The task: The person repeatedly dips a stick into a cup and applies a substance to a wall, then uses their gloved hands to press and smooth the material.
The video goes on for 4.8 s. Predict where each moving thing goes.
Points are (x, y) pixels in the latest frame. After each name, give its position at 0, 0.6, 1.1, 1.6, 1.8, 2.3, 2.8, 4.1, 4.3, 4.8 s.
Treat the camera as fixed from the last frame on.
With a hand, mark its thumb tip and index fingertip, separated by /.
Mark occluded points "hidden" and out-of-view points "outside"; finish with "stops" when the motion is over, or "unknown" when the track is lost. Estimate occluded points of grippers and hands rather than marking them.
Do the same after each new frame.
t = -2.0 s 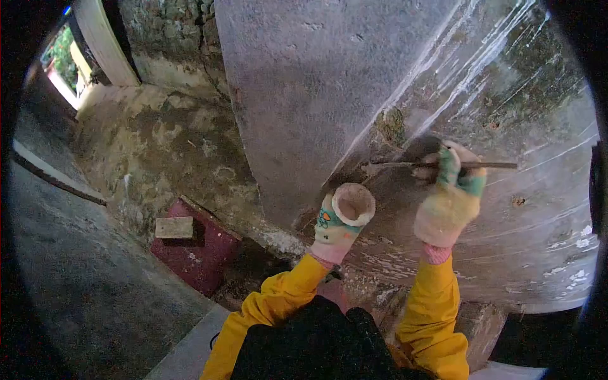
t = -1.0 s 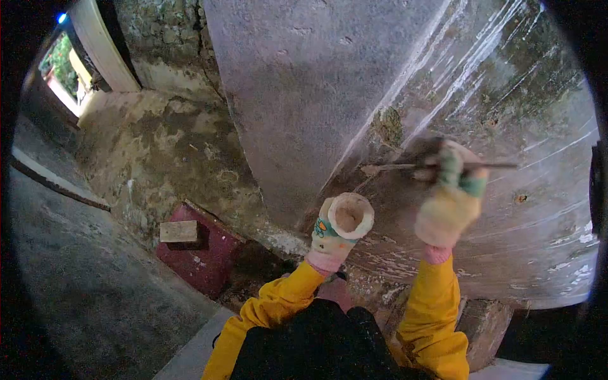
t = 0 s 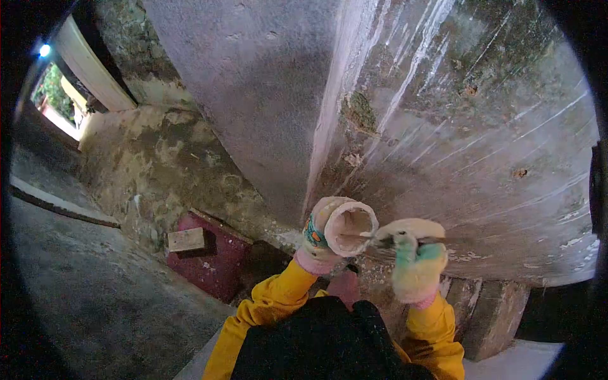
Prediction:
small white cup of paste: (351, 229) (354, 234) (346, 208) (345, 196) (346, 195) (346, 195) (348, 198) (349, 201) stops
thin flat stick: (393, 238) (400, 239) (407, 215) (420, 173) (423, 170) (425, 170) (432, 163) (430, 155) (431, 150) (431, 148)
left hand: (359, 236)/(345, 203) (355, 245)/(348, 215) (364, 220)/(349, 193) (357, 210)/(339, 186) (358, 207)/(340, 183) (359, 211)/(339, 186) (358, 206)/(337, 184) (360, 210)/(344, 187) (359, 209)/(343, 188) (359, 216)/(341, 190)
right hand: (397, 233)/(394, 230) (424, 234)/(423, 224) (449, 220)/(447, 206) (437, 165)/(435, 157) (442, 161)/(439, 155) (447, 158)/(448, 147) (445, 146)/(445, 133) (455, 133)/(455, 134) (449, 132)/(453, 131) (451, 132)/(452, 128)

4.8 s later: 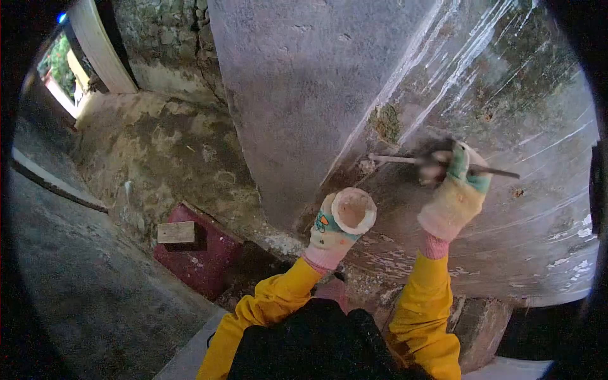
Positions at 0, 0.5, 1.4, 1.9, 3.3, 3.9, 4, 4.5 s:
small white cup of paste: (353, 211) (353, 212) (352, 216) (351, 216) (340, 225) stops
thin flat stick: (444, 164) (442, 185) (443, 171) (441, 180) (419, 196) stops
left hand: (365, 222)/(349, 196) (347, 218)/(347, 194) (360, 222)/(347, 200) (351, 222)/(350, 202) (338, 224)/(341, 210) (332, 223)/(342, 211) (334, 223)/(340, 212) (329, 224)/(332, 212)
right hand: (464, 151)/(464, 148) (470, 179)/(469, 164) (463, 168)/(460, 158) (468, 171)/(466, 165) (442, 193)/(436, 185) (439, 200)/(432, 194) (442, 200)/(436, 195) (442, 194)/(435, 191)

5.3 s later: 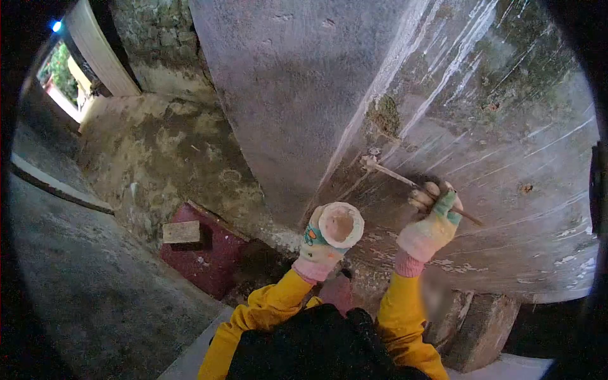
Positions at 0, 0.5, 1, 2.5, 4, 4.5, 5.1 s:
thin flat stick: (425, 192) (422, 196) (422, 197) (417, 190) (429, 175) (430, 180) (435, 173)
left hand: (344, 228)/(343, 211) (340, 226)/(343, 211) (338, 225)/(344, 211) (334, 230)/(337, 211) (340, 226)/(333, 211) (328, 219)/(337, 210) (344, 223)/(347, 211)
right hand: (453, 193)/(445, 185) (450, 198)/(443, 189) (448, 199)/(440, 191) (447, 193)/(437, 183) (455, 171)/(447, 166) (457, 178)/(450, 172) (465, 173)/(458, 166)

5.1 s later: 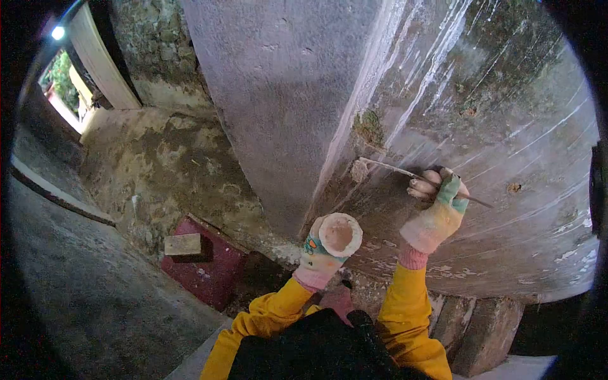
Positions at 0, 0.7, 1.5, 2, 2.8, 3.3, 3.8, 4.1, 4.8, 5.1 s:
small white cup of paste: (340, 235) (340, 235) (340, 234) (339, 234) (343, 234) (352, 225) (368, 245) (380, 258) (373, 260) (368, 257)
thin flat stick: (426, 180) (423, 187) (417, 187) (418, 184) (434, 182) (449, 187) (429, 255) (428, 269) (440, 279) (423, 269)
left hand: (341, 232)/(344, 221) (341, 233)/(341, 221) (339, 232)/(341, 219) (346, 239)/(337, 219) (350, 236)/(346, 218) (351, 228)/(354, 208) (383, 253)/(380, 226) (392, 269)/(399, 249) (376, 267)/(380, 236) (372, 269)/(366, 231)
right hand: (454, 179)/(447, 172) (450, 188)/(443, 184) (453, 195)/(443, 189) (447, 196)/(439, 190) (466, 187)/(458, 179) (479, 196)/(472, 186) (427, 252)/(420, 238) (427, 264)/(415, 256) (431, 273)/(423, 253) (438, 260)/(431, 249)

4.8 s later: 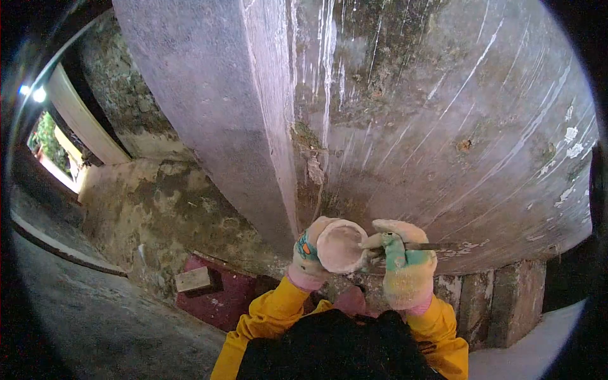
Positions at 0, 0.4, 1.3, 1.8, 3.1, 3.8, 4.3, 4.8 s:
small white cup of paste: (342, 246) (344, 247) (340, 248) (344, 244) (334, 251) (337, 257) (344, 251) (360, 257)
thin flat stick: (399, 246) (386, 242) (387, 251) (378, 248) (380, 246) (373, 243) (401, 256) (406, 251)
left hand: (345, 251)/(344, 224) (350, 257)/(336, 224) (353, 252)/(349, 229) (347, 259)/(348, 224) (345, 260)/(342, 235) (346, 294)/(355, 240) (362, 256)/(363, 239) (376, 257)/(378, 244)
right hand: (386, 242)/(377, 226) (398, 231)/(389, 223) (372, 259)/(363, 242) (359, 251)/(350, 234) (355, 267)/(345, 252) (360, 261)/(356, 247) (379, 264)/(367, 250) (379, 279)/(378, 251)

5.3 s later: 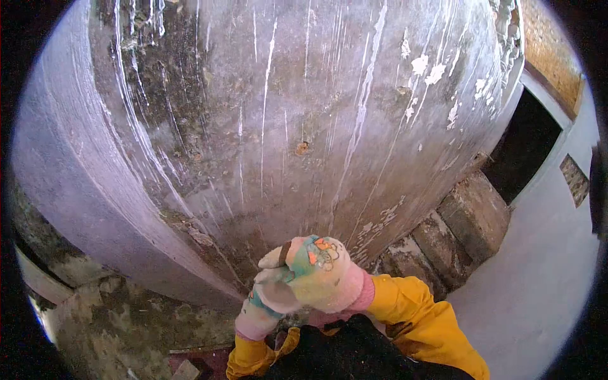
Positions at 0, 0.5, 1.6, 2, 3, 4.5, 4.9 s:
small white cup of paste: (277, 291) (279, 291) (282, 280) (276, 269) (284, 280) (272, 284) (269, 285)
thin flat stick: (282, 260) (296, 260) (300, 247) (309, 246) (323, 270) (289, 252) (290, 250)
left hand: (292, 288)/(286, 269) (290, 300)/(280, 272) (283, 286)/(280, 268) (285, 273)/(284, 253) (298, 289)/(294, 265) (269, 285)/(274, 264) (275, 287)/(277, 266)
right hand: (295, 280)/(271, 259) (283, 287)/(265, 269) (284, 276)/(276, 258) (292, 248)/(297, 242) (309, 280)/(303, 271) (319, 224)/(320, 214) (303, 231)/(305, 223)

